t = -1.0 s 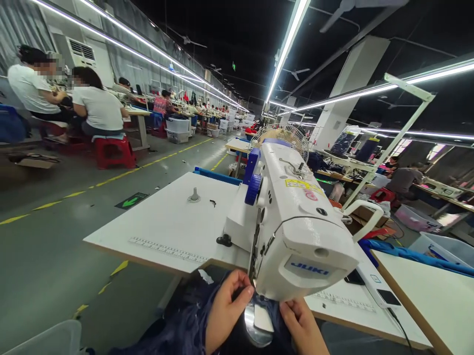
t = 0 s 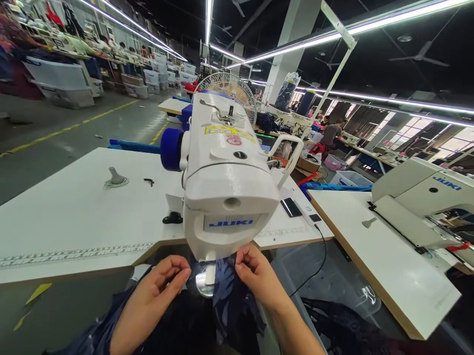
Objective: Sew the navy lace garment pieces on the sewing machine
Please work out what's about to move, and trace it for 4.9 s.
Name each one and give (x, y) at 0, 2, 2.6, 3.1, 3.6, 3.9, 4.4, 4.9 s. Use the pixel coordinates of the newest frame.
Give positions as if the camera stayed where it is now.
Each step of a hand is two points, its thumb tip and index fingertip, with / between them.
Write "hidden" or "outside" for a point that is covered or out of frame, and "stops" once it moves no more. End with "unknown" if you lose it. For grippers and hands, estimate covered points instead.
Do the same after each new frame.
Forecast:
navy lace garment: hidden (208, 303) (216, 275) (214, 273) (212, 273) (217, 276) stops
right hand: (235, 269)/(237, 266) (230, 293)/(229, 288) (242, 214)/(238, 217) unknown

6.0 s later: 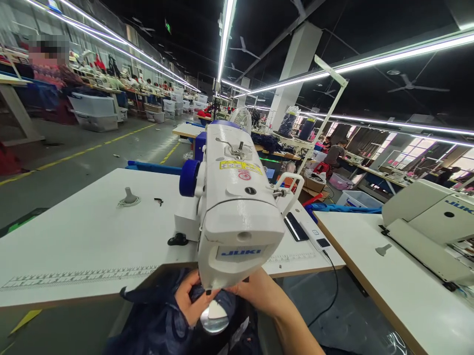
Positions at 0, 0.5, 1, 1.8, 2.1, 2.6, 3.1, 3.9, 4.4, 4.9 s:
navy lace garment: (221, 311) (223, 310) (226, 311) (224, 311) (223, 310) (223, 308) (214, 319) (227, 348) outside hidden
right hand: (224, 288)/(224, 260) (236, 280)/(234, 275) (241, 285)/(240, 278) (242, 284)/(240, 280) (242, 285)/(241, 282) (238, 283)/(238, 283) (234, 285)/(229, 274) (264, 321)/(257, 317) (242, 333)/(229, 332) outside

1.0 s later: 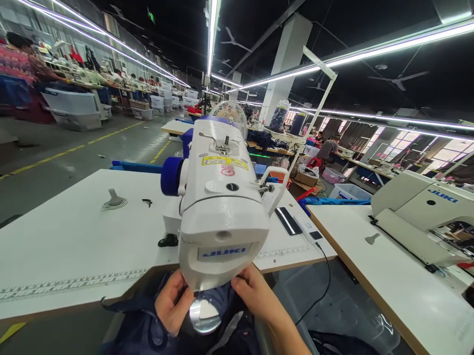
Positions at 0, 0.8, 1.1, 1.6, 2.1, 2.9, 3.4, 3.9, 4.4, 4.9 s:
navy lace garment: (218, 311) (215, 312) (215, 311) (215, 308) (205, 320) (219, 349) outside hidden hidden hidden
navy lace garment: hidden hidden hidden hidden hidden hidden hidden outside (210, 316) (218, 308)
right hand: (234, 283)/(232, 276) (234, 283)/(233, 278) (234, 283)/(234, 280) (230, 281)/(230, 281) (225, 284)/(221, 273) (257, 318)/(250, 313) (236, 331)/(222, 331) outside (229, 301)/(228, 292) (245, 243)/(239, 242)

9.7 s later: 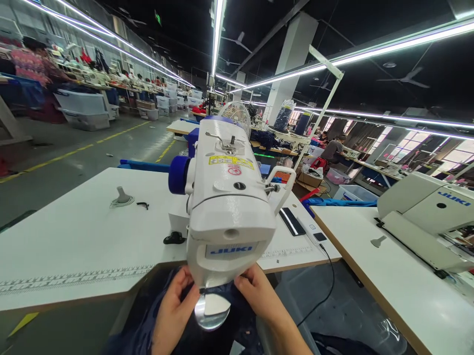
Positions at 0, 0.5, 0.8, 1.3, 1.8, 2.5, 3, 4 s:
navy lace garment: (224, 311) (223, 311) (225, 311) (220, 312) (217, 321) (225, 327) (226, 353) hidden
left hand: (209, 276)/(202, 271) (208, 275)/(204, 267) (210, 275)/(204, 271) (203, 280)/(197, 284) (188, 282)/(180, 284) (191, 303)/(183, 303) (183, 344)/outside outside
right hand: (236, 279)/(234, 275) (237, 281)/(237, 276) (237, 281)/(237, 276) (233, 281)/(230, 274) (229, 281)/(231, 277) (240, 294)/(243, 290) (273, 336)/(272, 336) outside

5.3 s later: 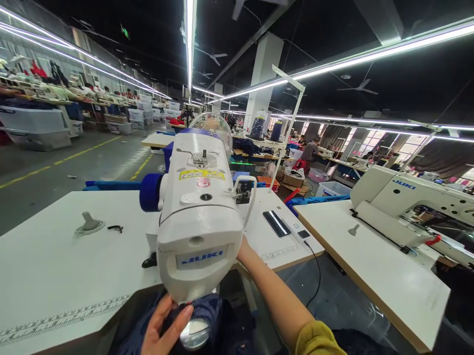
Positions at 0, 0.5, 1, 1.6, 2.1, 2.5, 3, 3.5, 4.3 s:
navy lace garment: (207, 320) (209, 320) (211, 320) (209, 324) (207, 328) (204, 333) (203, 330) (203, 328) (209, 326)
right hand: (220, 241)/(222, 239) (229, 240)/(229, 235) (237, 236)/(236, 236) (234, 257)/(229, 257) (214, 295)/(212, 291) (211, 300)/(205, 300) (211, 300)/(205, 305) (207, 306)/(204, 306) (204, 295)/(207, 275)

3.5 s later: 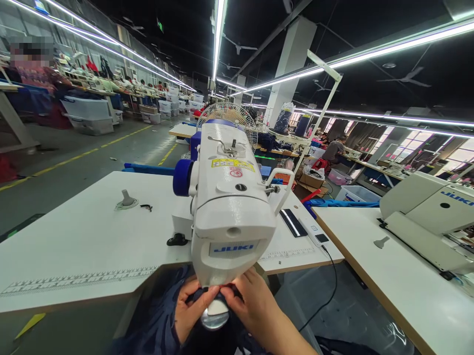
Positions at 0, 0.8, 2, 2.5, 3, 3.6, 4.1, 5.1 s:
navy lace garment: (220, 311) (225, 309) (230, 310) (228, 309) (230, 307) (226, 309) (218, 319) outside
left hand: (218, 287)/(213, 285) (214, 282)/(204, 278) (206, 279)/(201, 266) (207, 277)/(202, 273) (208, 276)/(204, 275) (203, 279)/(199, 280) (196, 281)/(190, 290) (223, 341)/outside
right hand: (224, 290)/(222, 291) (223, 281)/(226, 262) (240, 284)/(234, 273) (240, 284)/(237, 275) (241, 284)/(237, 276) (236, 283)/(235, 280) (234, 283)/(233, 282) (258, 330)/(249, 328)

